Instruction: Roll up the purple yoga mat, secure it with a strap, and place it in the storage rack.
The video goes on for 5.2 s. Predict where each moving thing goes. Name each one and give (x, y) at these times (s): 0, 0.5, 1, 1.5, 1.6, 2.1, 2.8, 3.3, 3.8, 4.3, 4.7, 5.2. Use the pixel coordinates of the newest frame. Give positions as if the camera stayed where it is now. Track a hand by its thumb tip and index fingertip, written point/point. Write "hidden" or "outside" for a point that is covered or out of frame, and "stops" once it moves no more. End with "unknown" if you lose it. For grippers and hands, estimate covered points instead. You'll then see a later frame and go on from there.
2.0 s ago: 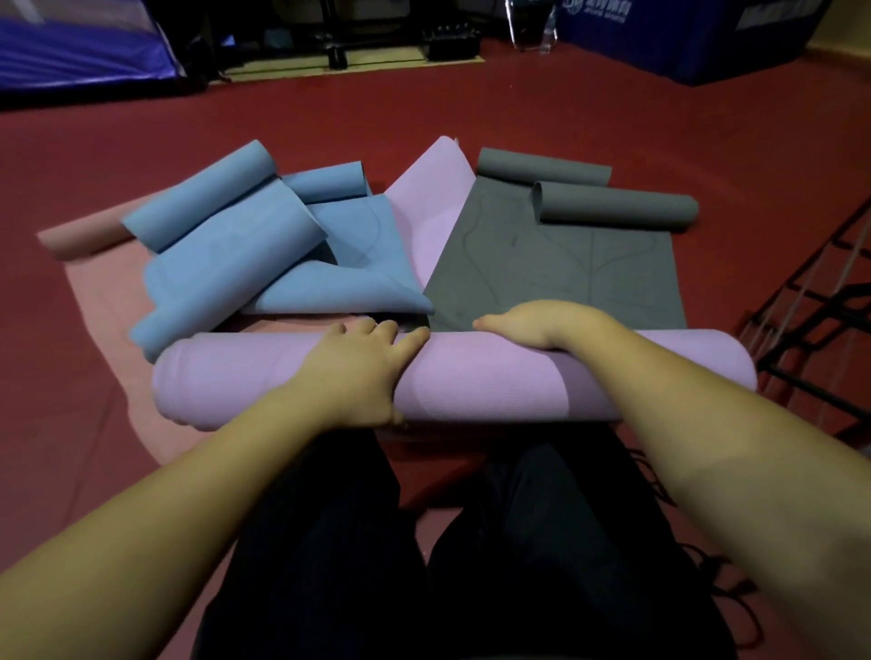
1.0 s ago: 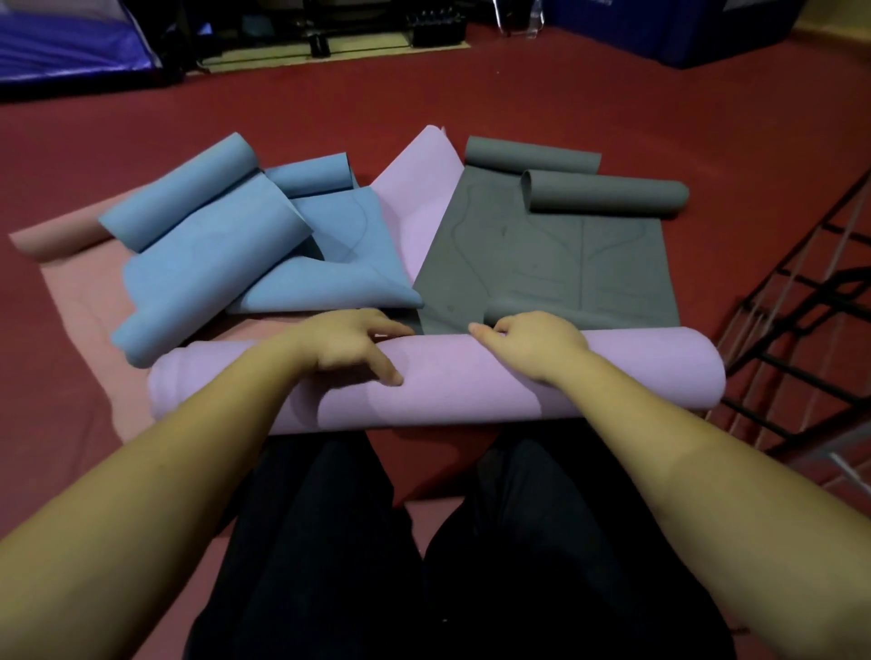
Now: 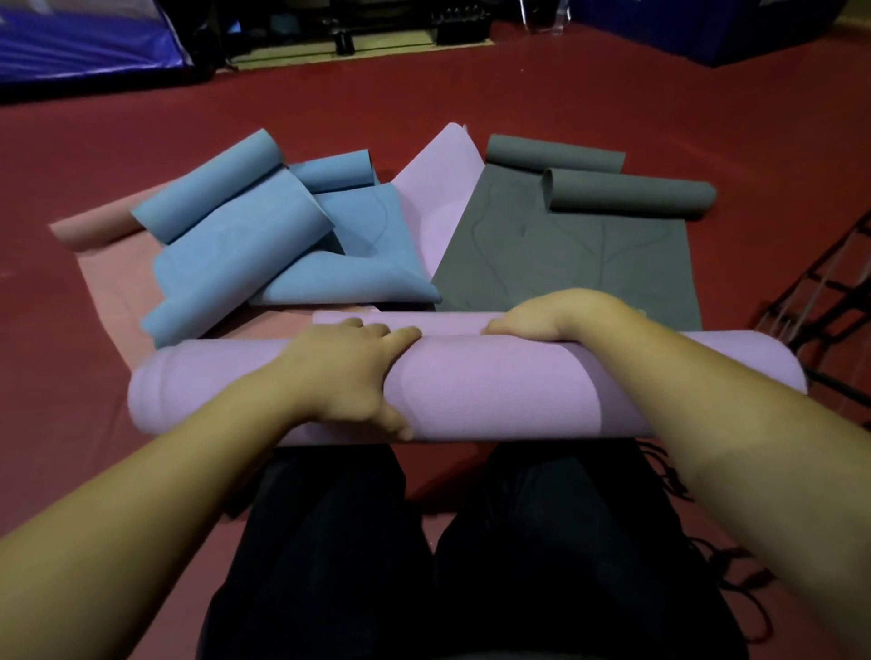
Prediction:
purple yoga mat: (465, 386) (452, 379) (453, 369) (461, 366) (465, 368) (467, 384) (460, 366) (470, 374) (467, 407) (473, 392) (467, 375) (463, 357)
left hand: (410, 437)/(414, 338) (409, 395)/(424, 350) (423, 359)/(419, 330) (410, 420)/(411, 330) (413, 417)/(414, 325) (413, 436)/(423, 342) (411, 438)/(409, 344) (405, 434)/(408, 340) (399, 464)/(407, 367) (445, 388)/(424, 343) (443, 345)/(405, 333) (443, 340)/(395, 330)
right hand: (483, 333)/(492, 350) (495, 325)/(514, 343) (485, 318)/(512, 340) (479, 310)/(503, 315) (480, 309)/(500, 314) (490, 322)/(506, 333) (479, 312)/(502, 332) (483, 313)/(504, 319) (483, 340)/(504, 355) (503, 335)/(506, 307) (519, 272)/(518, 270) (533, 275)/(539, 277)

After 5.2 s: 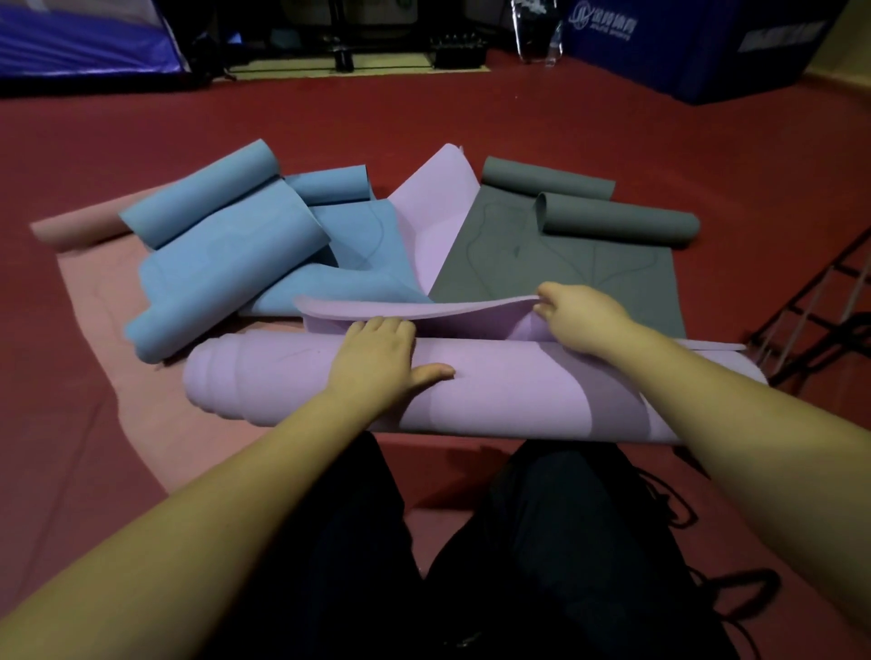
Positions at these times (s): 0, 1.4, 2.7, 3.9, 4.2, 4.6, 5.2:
purple yoga mat: (470, 381) (473, 381) (433, 364) (429, 387) (444, 382) (487, 372) (582, 370)
left hand: (453, 365)/(402, 352) (479, 323)/(453, 325) (391, 229)/(407, 253) (386, 297)/(394, 294) (459, 306)/(431, 292) (498, 291)/(479, 290) (673, 397)/(627, 322)
right hand: (540, 302)/(545, 303) (532, 449)/(504, 446) (495, 253)/(470, 266) (459, 295)/(453, 298) (466, 315)/(476, 303) (523, 309)/(529, 305) (678, 353)/(660, 357)

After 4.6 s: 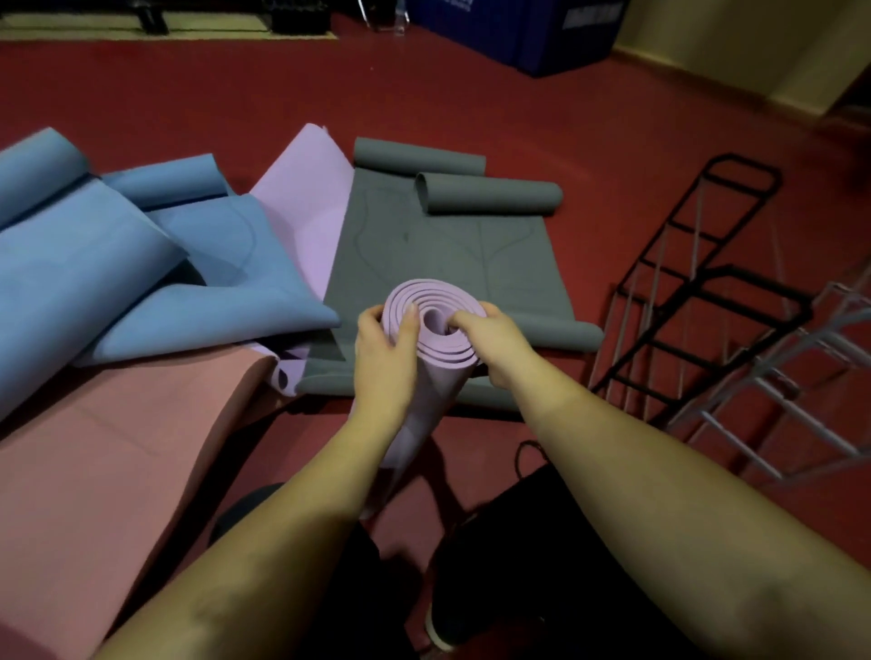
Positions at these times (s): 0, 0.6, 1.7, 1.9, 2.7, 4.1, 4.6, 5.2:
purple yoga mat: (422, 399) (505, 364) (547, 359) (554, 352) (407, 398) (387, 400) (373, 389) (364, 390)
black elastic strap: hidden hidden (560, 435) (578, 409) (416, 260) (370, 293) (387, 280) (385, 361)
left hand: (419, 312)/(396, 310) (590, 376)/(538, 309) (603, 379)/(576, 313) (583, 376)/(572, 303) (450, 372)/(389, 292) (416, 378)/(355, 293) (395, 350)/(334, 291) (389, 349)/(328, 302)
right hand: (447, 323)/(449, 316) (582, 329)/(566, 335) (574, 443)/(557, 441) (576, 384)/(573, 383) (426, 274)/(416, 274) (367, 304)/(359, 297) (432, 275)/(422, 273) (412, 400)/(402, 389)

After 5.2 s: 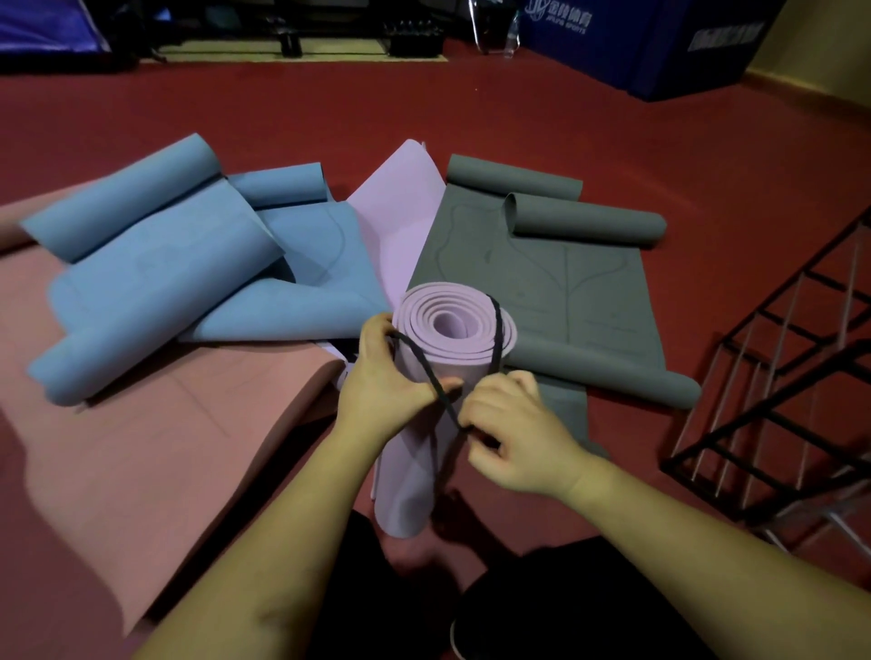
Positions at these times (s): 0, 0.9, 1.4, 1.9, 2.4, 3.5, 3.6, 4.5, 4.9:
purple yoga mat: (425, 422) (434, 410) (427, 418) (421, 425) (460, 412) (445, 406) (448, 399) (522, 326) (596, 382)
black elastic strap: (452, 395) (459, 362) (434, 403) (421, 413) (464, 402) (445, 437) (449, 429) (517, 334) (656, 336)
left hand: (457, 383)/(402, 323) (469, 368)/(407, 338) (357, 318)/(368, 319) (343, 330)/(387, 335) (422, 353)/(436, 345) (381, 366)/(393, 375) (384, 331)/(405, 343) (479, 298)/(483, 329) (637, 371)/(603, 334)
right hand: (475, 444)/(466, 429) (517, 345)/(506, 348) (500, 308)/(463, 306) (472, 334)/(449, 352) (520, 318)/(497, 327) (502, 371)/(478, 378) (515, 348)/(482, 346) (566, 356)/(511, 361) (645, 354)/(591, 385)

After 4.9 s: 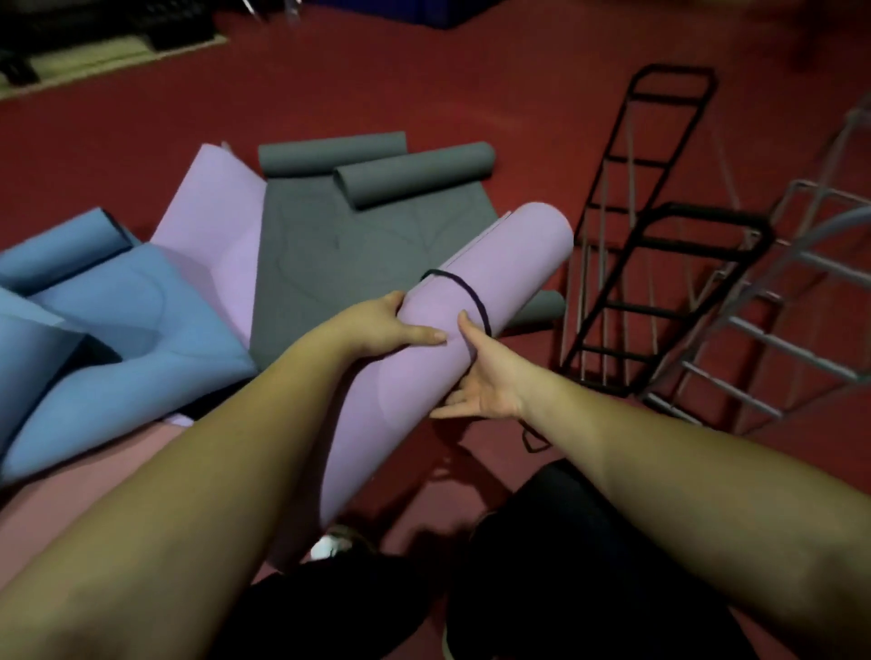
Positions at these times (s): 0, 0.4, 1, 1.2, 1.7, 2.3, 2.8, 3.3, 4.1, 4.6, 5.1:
purple yoga mat: (425, 357) (481, 394) (540, 463) (556, 477) (639, 469) (649, 467) (656, 462) (709, 438) (749, 387) (764, 388) (763, 365)
black elastic strap: (461, 287) (537, 342) (569, 418) (587, 434) (662, 440) (659, 448) (667, 444) (712, 421) (750, 356) (764, 358) (768, 335)
left hand: (449, 333)/(419, 302) (514, 382)/(500, 357) (538, 462)/(526, 426) (553, 477)/(541, 433) (623, 476)/(618, 440) (626, 487)/(607, 447) (633, 478)/(609, 432) (651, 511)/(610, 497) (680, 447)/(676, 446) (718, 398)/(729, 375) (693, 393)/(707, 373)
right hand: (455, 311)/(428, 358) (525, 361)/(507, 424) (552, 455)/(531, 492) (562, 466)/(538, 501) (645, 469)/(611, 492) (636, 482)/(614, 493) (645, 476)/(625, 483) (656, 498)/(673, 502) (716, 437)/(736, 452) (748, 475)/(704, 479) (744, 462)/(716, 450)

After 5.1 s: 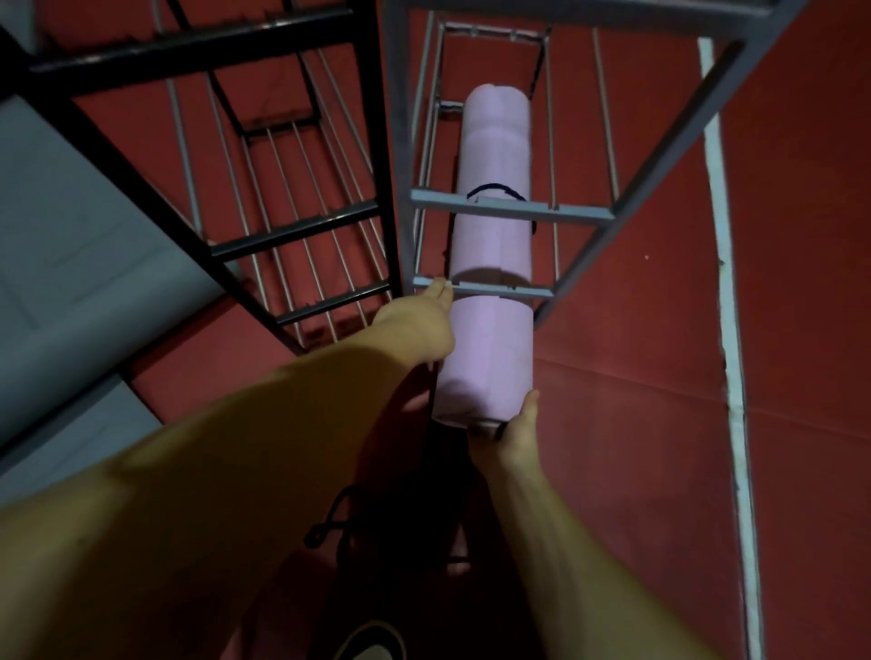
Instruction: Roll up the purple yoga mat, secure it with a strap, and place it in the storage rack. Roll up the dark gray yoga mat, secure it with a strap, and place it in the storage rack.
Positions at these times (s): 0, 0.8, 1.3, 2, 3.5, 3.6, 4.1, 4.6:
purple yoga mat: (491, 252) (476, 196) (424, 210) stops
black elastic strap: (495, 188) (482, 138) (471, 152) stops
dark gray yoga mat: (61, 279) (61, 279) (61, 279) (61, 279) outside outside outside outside
left hand: (432, 328)/(445, 282) (441, 328)/(449, 281) (184, 518)/(188, 538) outside unknown
right hand: (528, 387)/(497, 378) (501, 327)/(474, 335) (235, 468)/(244, 495) (3, 511)/(36, 464) unknown

